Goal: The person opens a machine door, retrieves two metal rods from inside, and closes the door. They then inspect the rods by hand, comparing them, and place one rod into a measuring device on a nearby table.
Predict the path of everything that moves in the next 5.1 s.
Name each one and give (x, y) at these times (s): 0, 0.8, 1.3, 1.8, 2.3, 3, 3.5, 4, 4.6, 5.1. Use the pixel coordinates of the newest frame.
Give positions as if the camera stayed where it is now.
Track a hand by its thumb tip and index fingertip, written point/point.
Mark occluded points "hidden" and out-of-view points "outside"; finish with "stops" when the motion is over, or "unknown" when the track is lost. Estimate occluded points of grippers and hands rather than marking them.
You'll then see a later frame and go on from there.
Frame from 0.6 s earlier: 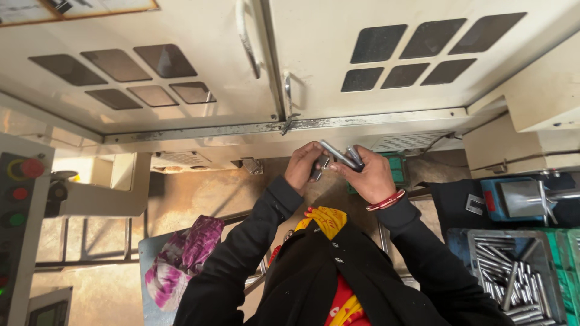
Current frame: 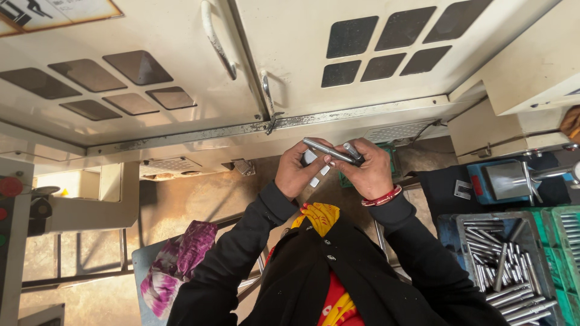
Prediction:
pair of shiny metal rods: (337, 152) (351, 151) (359, 150) (362, 150) (369, 148) (366, 156) (378, 154) (371, 154) (368, 158) (377, 158)
flat metal snap gauge: (315, 168) (325, 168) (334, 167) (339, 166) (332, 164) (334, 167) (319, 165) (337, 175) (330, 175) (328, 176)
left hand: (329, 158)/(329, 146) (337, 156)/(339, 150) (341, 145)/(344, 152) (350, 147)/(349, 149) (349, 150)/(343, 148) (349, 150)/(357, 141) (339, 148)/(339, 141) (358, 158)/(360, 148) (351, 163)/(349, 154) (345, 166)/(347, 141)
right hand: (335, 162)/(341, 149) (346, 163)/(353, 149) (354, 161)/(363, 147) (359, 161)/(368, 146) (365, 157)/(371, 143) (370, 158)/(369, 148) (375, 160)/(380, 147) (368, 164)/(374, 149) (366, 168)/(372, 151) (374, 168)/(379, 150)

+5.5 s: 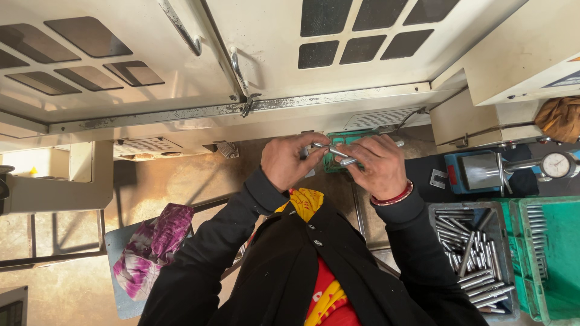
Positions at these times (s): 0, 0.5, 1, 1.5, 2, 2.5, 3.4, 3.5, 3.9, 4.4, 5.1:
pair of shiny metal rods: (344, 157) (355, 162) (356, 148) (365, 148) (370, 145) (350, 148) (294, 195) (289, 191) (266, 181) (309, 173) (464, 223)
flat metal snap gauge: (307, 168) (296, 156) (285, 145) (327, 163) (333, 160) (320, 159) (280, 197) (274, 200) (251, 208) (271, 201) (361, 183)
left hand: (326, 151)/(326, 142) (322, 144)/(320, 138) (291, 128)/(289, 128) (348, 147)/(343, 141) (351, 133)/(358, 131) (334, 131)/(342, 133) (293, 178)/(294, 183) (284, 174)/(287, 181) (267, 189)/(267, 184) (269, 179)/(281, 178) (357, 179)/(364, 176)
right hand: (343, 158)/(341, 147) (341, 157)/(335, 150) (351, 155)/(362, 143) (360, 155)/(371, 144) (371, 152)/(372, 142) (357, 147)/(347, 145) (294, 204)/(286, 200) (289, 201)/(282, 202) (272, 197)/(270, 190) (315, 189)/(311, 188) (466, 233)/(473, 231)

